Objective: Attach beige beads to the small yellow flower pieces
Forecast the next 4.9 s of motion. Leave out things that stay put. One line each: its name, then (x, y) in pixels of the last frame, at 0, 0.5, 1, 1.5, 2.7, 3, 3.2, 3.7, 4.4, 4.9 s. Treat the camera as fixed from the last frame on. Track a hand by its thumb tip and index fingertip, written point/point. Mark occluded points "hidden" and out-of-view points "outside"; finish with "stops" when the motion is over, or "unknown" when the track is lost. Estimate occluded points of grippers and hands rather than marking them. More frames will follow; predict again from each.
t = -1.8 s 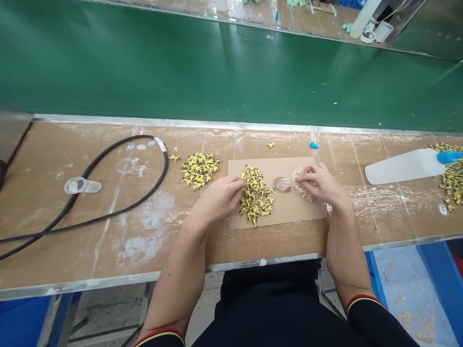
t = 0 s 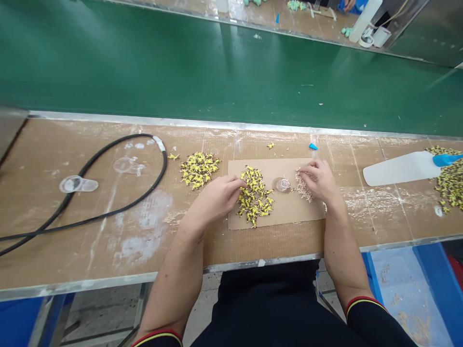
tiny beige bead: hidden hidden hidden hidden (305, 177) (297, 191) (289, 198) (279, 205) (274, 205) (290, 184)
left hand: (238, 189)/(245, 191) (239, 188)/(244, 191) (238, 188)/(244, 191) (236, 188)/(243, 191) (242, 183)/(251, 185) (258, 197)/(255, 201) (265, 190)/(265, 195) (282, 208)/(280, 210) (274, 205)/(269, 210) (252, 193)/(243, 189)
right hand: (299, 173)/(294, 173) (297, 185)/(295, 172) (300, 184)/(298, 174) (300, 184)/(296, 185) (305, 180)/(303, 177) (295, 193)/(296, 186) (288, 199)/(288, 188) (278, 214)/(279, 210) (275, 205)/(271, 210) (294, 185)/(291, 187)

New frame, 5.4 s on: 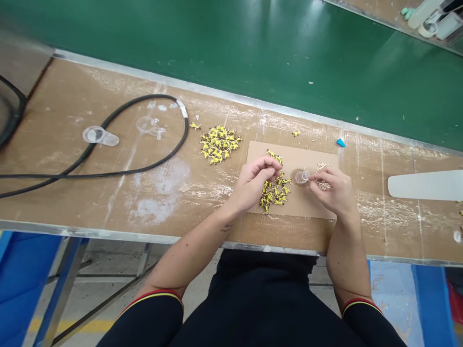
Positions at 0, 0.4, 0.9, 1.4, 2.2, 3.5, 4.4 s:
small yellow and black flower piece: (277, 173) (279, 173) (289, 179) (286, 176) (287, 176) (296, 188) (294, 184)
tiny beige bead: (308, 178) (309, 179) (314, 183) (310, 181) (309, 180) (313, 196) (307, 193)
left hand: (276, 172)/(278, 172) (282, 173)/(280, 171) (294, 184)/(293, 178) (290, 182)/(290, 174) (290, 181)/(291, 174) (304, 194)/(285, 191) (301, 192)/(291, 184)
right hand: (312, 180)/(307, 183) (314, 180)/(310, 182) (317, 184)/(313, 187) (314, 180)/(310, 183) (313, 180)/(309, 183) (312, 198)/(312, 199) (306, 194)/(307, 198)

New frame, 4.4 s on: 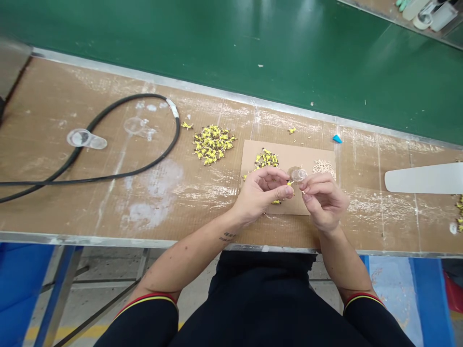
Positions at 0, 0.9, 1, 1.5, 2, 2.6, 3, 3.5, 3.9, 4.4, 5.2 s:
small yellow and black flower piece: (290, 183) (287, 186) (288, 187) (281, 179) (293, 193) (294, 195) (294, 195) (292, 192) (294, 193) (295, 193) (294, 196)
tiny beige bead: (303, 192) (304, 195) (304, 194) (304, 191) (297, 193) (297, 190) (296, 190) (295, 188) (296, 191) hidden hidden
left hand: (297, 191)/(287, 182) (294, 187)/(285, 183) (294, 187)/(286, 183) (292, 181)/(286, 173) (297, 192)/(296, 182) (299, 191)/(294, 179) (296, 193)/(292, 178) (291, 192)/(292, 175) (291, 195)/(293, 179) (290, 198)/(294, 181) (289, 198)/(298, 178)
right hand: (303, 193)/(303, 197) (305, 193)/(303, 195) (305, 192)/(303, 194) (304, 189)/(303, 192) (298, 193)/(298, 195) (299, 190)/(296, 195) (298, 192)/(294, 194) (297, 192)/(293, 192) (298, 191)/(296, 196) (297, 193)/(301, 202) (294, 195)/(298, 202)

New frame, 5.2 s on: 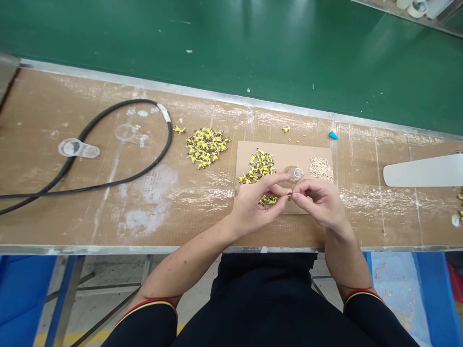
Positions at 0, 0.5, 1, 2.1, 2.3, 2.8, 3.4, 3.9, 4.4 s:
small yellow and black flower piece: (289, 197) (288, 195) (291, 194) (206, 143) hidden hidden hidden hidden hidden
small yellow and black flower piece: hidden hidden hidden hidden hidden hidden hidden (239, 179) (260, 171)
tiny beige bead: hidden hidden hidden hidden hidden hidden (324, 167) (326, 169) (319, 179)
left hand: (285, 198)/(292, 178) (285, 194)/(285, 181) (287, 198)/(295, 193) (198, 145)/(203, 141) (204, 149)/(211, 139) (250, 172)/(258, 172) (237, 180)/(245, 175) (236, 180)/(239, 181) (258, 171)/(259, 171)
right hand: (290, 195)/(294, 202) (287, 204)/(290, 199) (289, 203)/(296, 205) (328, 168)/(326, 168) (322, 175)/(319, 174) (320, 174)/(316, 179) (326, 171)/(322, 171) (327, 169)/(326, 171) (318, 182)/(323, 176)

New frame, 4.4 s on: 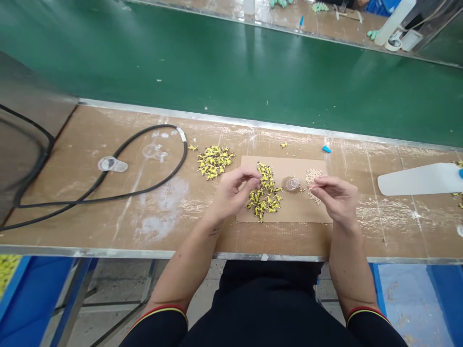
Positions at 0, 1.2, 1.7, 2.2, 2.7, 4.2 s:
small yellow and black flower piece: (259, 180) hidden hidden (265, 178) (269, 179) (270, 181)
tiny beige bead: (312, 187) (286, 202) (287, 201) (301, 186) (300, 185) (304, 184)
left hand: (257, 180)/(259, 181) (284, 202)/(286, 205) (283, 202)/(286, 206) (268, 180)/(268, 171) (272, 182)/(272, 178) (274, 185)/(270, 181)
right hand: (311, 190)/(315, 184) (285, 204)/(285, 209) (287, 203)/(285, 208) (305, 187)/(303, 190) (303, 188)/(301, 189) (307, 187)/(306, 189)

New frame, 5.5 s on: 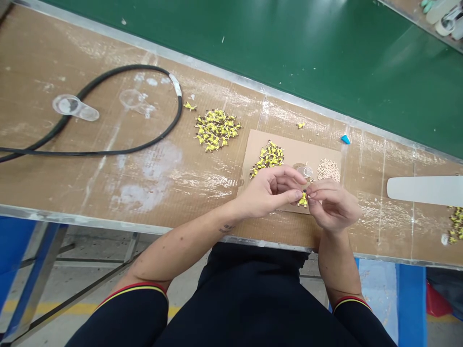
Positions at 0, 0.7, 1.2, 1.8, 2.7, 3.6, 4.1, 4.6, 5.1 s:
small yellow and black flower piece: (303, 200) (303, 201) (285, 169) (286, 171) (303, 194) stops
tiny beige bead: (307, 195) (308, 196) (313, 176) (310, 175) (310, 195) (307, 191) (306, 191) hidden hidden
left hand: (310, 198)/(305, 189) (310, 199)/(305, 195) (290, 167)/(286, 165) (291, 169)/(287, 166) (302, 193)/(310, 192) (302, 194)/(307, 193) (301, 193)/(305, 194) stops
right hand: (306, 196)/(309, 199) (311, 198)/(312, 201) (317, 179)/(314, 183) (313, 178)/(310, 181) (310, 195)/(310, 199) (307, 193)/(306, 198) (305, 193)/(305, 198) stops

